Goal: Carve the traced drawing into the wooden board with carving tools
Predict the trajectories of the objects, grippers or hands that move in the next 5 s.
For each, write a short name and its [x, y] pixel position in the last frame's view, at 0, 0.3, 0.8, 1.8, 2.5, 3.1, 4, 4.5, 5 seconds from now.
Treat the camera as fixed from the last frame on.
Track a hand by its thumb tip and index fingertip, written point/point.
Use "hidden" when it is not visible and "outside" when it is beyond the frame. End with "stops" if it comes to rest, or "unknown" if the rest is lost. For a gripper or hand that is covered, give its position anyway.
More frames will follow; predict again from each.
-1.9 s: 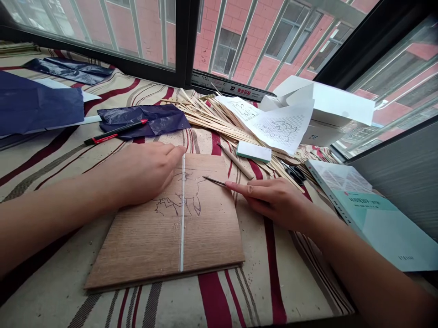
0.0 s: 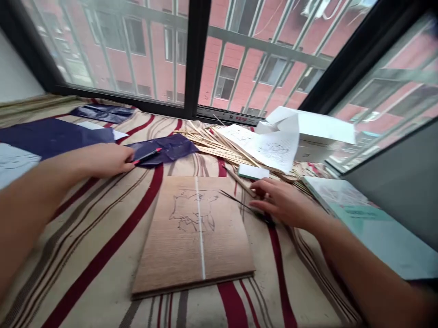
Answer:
thin pointed needle file with black handle: [248, 208] [249, 207] [239, 204] [237, 204] [234, 206] [236, 206] stops
red and black pen: [143, 158] [154, 160] stops
left hand: [139, 159]/[130, 166] [144, 161]/[138, 165] [180, 176]/[179, 175] [187, 181]/[188, 181] [189, 181]/[189, 182] [190, 182]/[189, 181] [189, 183]/[189, 184] [189, 183]/[191, 181] [189, 182]/[178, 157]
right hand: [256, 197]/[256, 192] [254, 202]/[247, 200] [257, 211]/[240, 206] [256, 212]/[238, 206] [254, 214]/[236, 207] [254, 214]/[236, 209] stops

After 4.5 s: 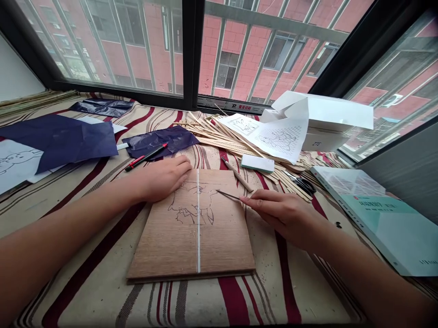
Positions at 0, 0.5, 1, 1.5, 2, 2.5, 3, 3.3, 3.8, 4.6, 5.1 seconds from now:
thin pointed needle file with black handle: [237, 199] [238, 198] [233, 197] [235, 197] [236, 197] [235, 196] [238, 191] [235, 190] [241, 178] [248, 186] [248, 186]
flat needle file with black handle: hidden hidden hidden hidden hidden [193, 159] [194, 160] [195, 161] [196, 159] [261, 156] [236, 194]
crumpled dark blue carbon paper: [161, 142] [155, 139] [155, 139] [155, 140] [145, 138] [158, 143] stops
left hand: [186, 175]/[189, 174] [187, 174]/[175, 149] [185, 174]/[176, 150] [189, 150]/[187, 136] [182, 142]/[180, 140] [181, 167]/[183, 161] [183, 167]/[187, 163] [183, 167]/[188, 164] [186, 165]/[189, 166] [205, 178]/[209, 168] [190, 177]/[193, 175]
right hand: [257, 205]/[236, 201] [256, 205]/[235, 202] [253, 205]/[234, 201] [256, 205]/[235, 200] [255, 204]/[234, 201] [256, 203]/[234, 199] [257, 192]/[237, 191] [254, 191]/[236, 191] [252, 181]/[238, 173] [246, 158]/[227, 170] [261, 203]/[235, 193]

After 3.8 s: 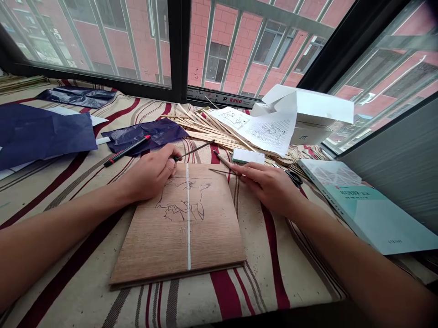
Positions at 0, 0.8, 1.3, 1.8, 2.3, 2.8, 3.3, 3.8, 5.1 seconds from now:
thin pointed needle file with black handle: [233, 173] [239, 182] stops
flat needle file with black handle: [188, 154] [254, 148] [228, 189] [224, 192] [224, 191] [223, 190] [222, 189] [224, 191] [231, 191]
left hand: [176, 160]/[180, 161] [197, 173]/[201, 163] [181, 173]/[184, 170] [182, 174]/[186, 167] [183, 174]/[186, 168] [183, 174]/[186, 167] [183, 174]/[187, 168] [184, 174]/[188, 170] [185, 169]/[184, 168]
right hand: [245, 175]/[230, 167] [240, 150]/[220, 165] [253, 198]/[227, 188] [252, 205]/[223, 189] [253, 206]/[223, 190] [247, 199]/[225, 188] [248, 201]/[221, 187] [249, 200]/[223, 187] [253, 194]/[232, 189]

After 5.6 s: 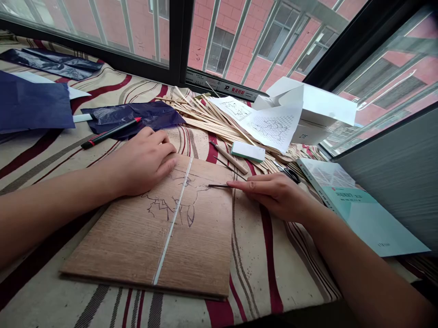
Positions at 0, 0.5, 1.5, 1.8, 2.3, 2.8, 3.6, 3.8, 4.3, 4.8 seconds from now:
flat needle file with black handle: [227, 186] [228, 188] [227, 192] [226, 191] [226, 192] [222, 191] stops
right hand: [248, 190]/[227, 184] [250, 192]/[229, 184] [249, 196]/[227, 190] [248, 196]/[227, 189] [247, 197]/[225, 190] stops

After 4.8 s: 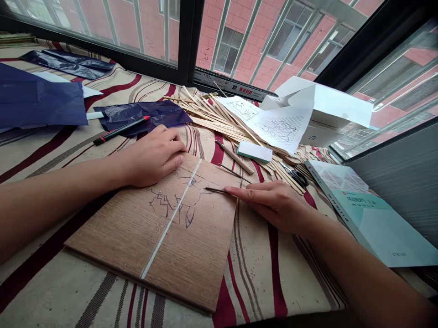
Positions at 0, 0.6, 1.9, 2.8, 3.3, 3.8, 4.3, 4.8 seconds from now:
wooden board with traced drawing: [166, 221] [164, 222] [165, 229] [161, 228] stops
flat needle file with black handle: [223, 191] [220, 192] [224, 197] [226, 201] stops
left hand: [184, 158]/[181, 160] [184, 156]/[183, 159] [187, 159]/[187, 162] [186, 159]/[190, 161] stops
right hand: [247, 197]/[225, 188] [248, 197]/[224, 190] [246, 200]/[222, 193] [252, 203]/[226, 195] [251, 211]/[223, 200] [254, 212]/[224, 201] [252, 211]/[222, 200] [249, 210]/[221, 200]

